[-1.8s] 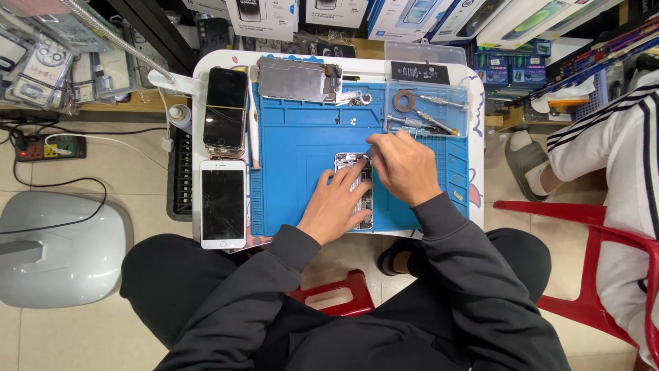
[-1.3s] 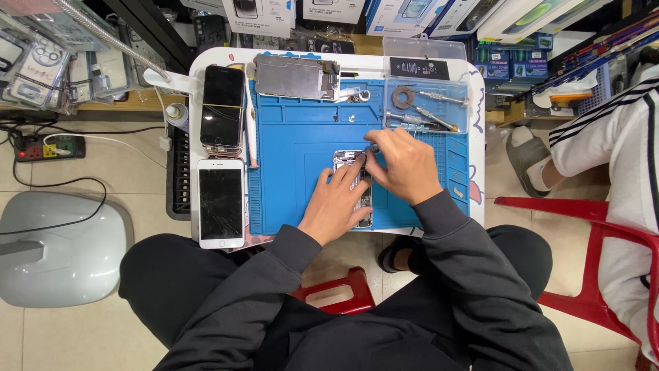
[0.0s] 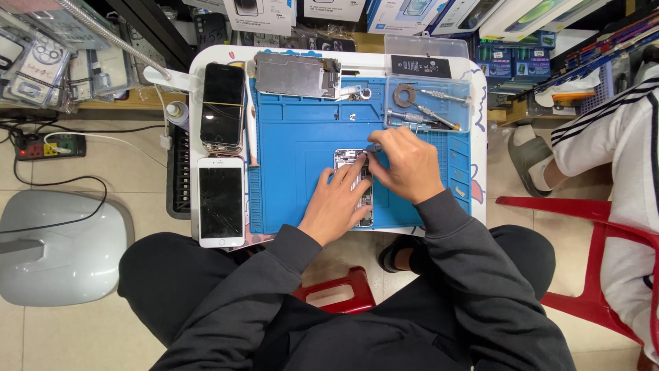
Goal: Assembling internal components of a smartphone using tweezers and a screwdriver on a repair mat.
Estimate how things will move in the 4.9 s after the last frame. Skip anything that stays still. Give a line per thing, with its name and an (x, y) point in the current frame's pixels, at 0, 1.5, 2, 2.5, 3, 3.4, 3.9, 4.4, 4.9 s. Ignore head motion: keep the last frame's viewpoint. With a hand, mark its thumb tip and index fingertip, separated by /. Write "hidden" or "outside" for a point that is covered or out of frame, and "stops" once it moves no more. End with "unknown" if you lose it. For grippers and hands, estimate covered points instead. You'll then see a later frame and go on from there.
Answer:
gray precision screwdriver: (373, 147) (374, 148) (375, 148) (376, 148) (396, 137) (434, 109) stops
curved metal tweezers: hidden hidden hidden hidden hidden (410, 153) (410, 153) (409, 157) (424, 147)
left hand: (372, 205)/(370, 182) (370, 206)/(369, 182) (371, 206)/(370, 182) (370, 206)/(370, 182) (372, 205)/(371, 182) (372, 205)/(371, 182) (335, 190)/(342, 194) (334, 202)/(339, 203) (345, 202)/(344, 202)
right hand: (371, 151)/(372, 142) (371, 151)/(373, 141) (372, 150)/(374, 141) (372, 150)/(374, 141) (388, 132)/(391, 135) (445, 109)/(441, 103) (454, 116)/(450, 106) (418, 149)/(408, 145) (412, 147)/(410, 146)

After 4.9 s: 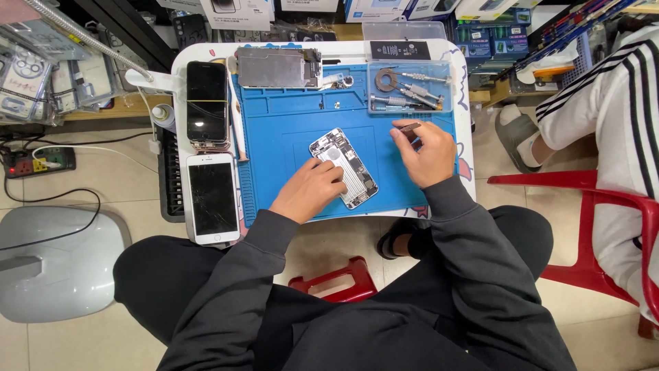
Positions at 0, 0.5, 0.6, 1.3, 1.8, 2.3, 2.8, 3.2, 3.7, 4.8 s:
curved metal tweezers: (408, 128) (407, 126) (403, 124) (363, 150) (337, 167) (334, 168) (329, 173) (327, 173) (328, 172) (323, 176)
left hand: (337, 190)/(336, 190) (359, 184)/(357, 190) (359, 184)/(357, 189) (309, 197)/(310, 154) (304, 158)/(306, 148) stops
right hand: (396, 129)/(394, 128) (394, 125)/(391, 124) (391, 126)/(389, 126) (346, 154)/(347, 152) (319, 167)/(320, 167) (318, 166)/(318, 166) (315, 169)/(314, 169) stops

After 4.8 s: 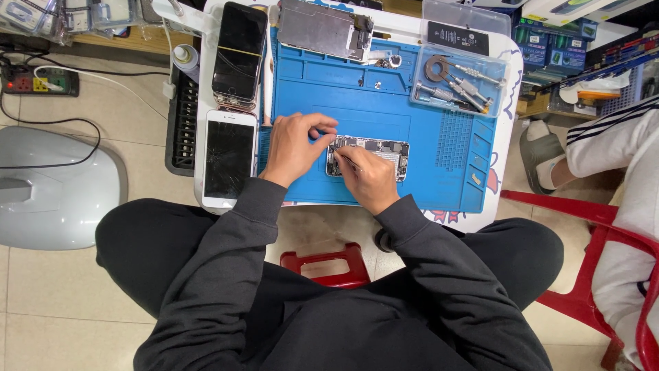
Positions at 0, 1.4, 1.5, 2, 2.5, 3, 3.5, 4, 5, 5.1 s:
curved metal tweezers: (348, 160) (354, 156) (354, 156) (360, 154) (361, 154) (356, 155) (371, 150) (414, 142) (441, 150) (447, 148)
left hand: (329, 137)/(335, 127) (329, 138)/(335, 126) (328, 138)/(335, 127) (329, 138)/(336, 127) (330, 138)/(336, 126) (330, 137)/(336, 126) (331, 136)/(337, 126) (363, 137)/(373, 138) (369, 149)/(375, 149) (373, 150)/(376, 151)
right hand: (339, 154)/(338, 153) (344, 151)/(340, 151) (343, 152)/(338, 152) (345, 150)/(342, 148) (344, 150)/(342, 148) (345, 151)/(341, 149) (353, 148)/(350, 148) (391, 139)/(389, 140) (416, 140)/(419, 136) (424, 139)/(427, 133)

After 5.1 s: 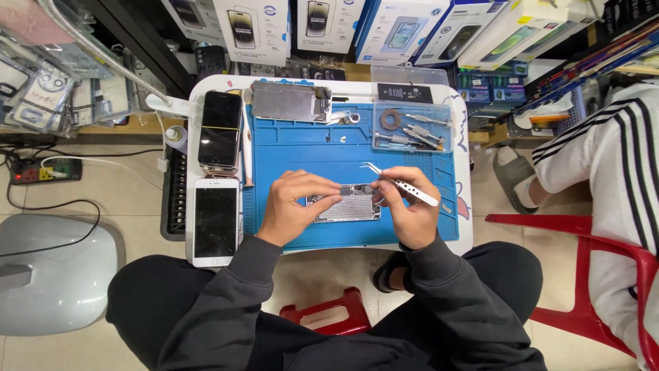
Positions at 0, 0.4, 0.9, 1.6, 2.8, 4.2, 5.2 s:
curved metal tweezers: (402, 185) (390, 177) (419, 192) (398, 229) (409, 152) (401, 175) (402, 190)
left hand: (338, 195)/(340, 196) (338, 186)/(343, 186) (327, 187)/(329, 185) (326, 197)/(328, 193) (340, 168)/(337, 170) (343, 157)/(343, 154) (350, 171)/(351, 169)
right hand: (381, 181)/(382, 175) (374, 175)/(374, 175) (400, 184)/(400, 181) (375, 227)/(372, 222) (387, 145)/(385, 134) (381, 172)/(381, 169) (374, 179)/(370, 183)

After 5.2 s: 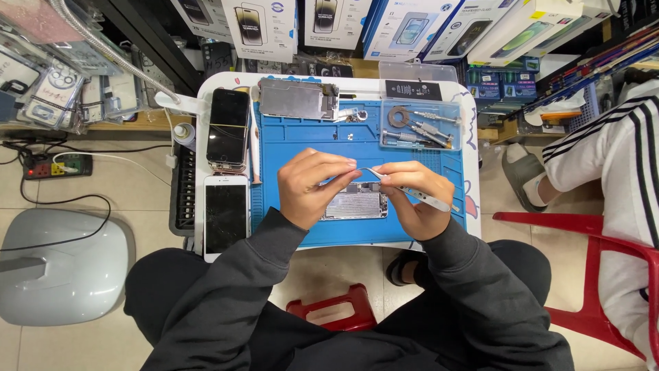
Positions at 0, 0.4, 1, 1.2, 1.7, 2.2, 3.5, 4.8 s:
curved metal tweezers: (410, 190) (408, 190) (408, 190) (408, 191) (407, 192) (407, 192) (402, 159) (380, 155)
left hand: (358, 170)/(359, 169) (359, 170)/(360, 171) (359, 170)/(362, 171) (359, 170)/(362, 170) (357, 168)/(361, 169) (359, 170)/(361, 170) (323, 190)/(321, 175) (314, 213)/(314, 184)
right hand: (382, 179)/(378, 183) (379, 178)/(375, 184) (379, 178)/(374, 186) (379, 178)/(374, 186) (379, 180)/(374, 186) (375, 180)/(373, 186) (386, 156)/(386, 155) (369, 151)/(369, 148)

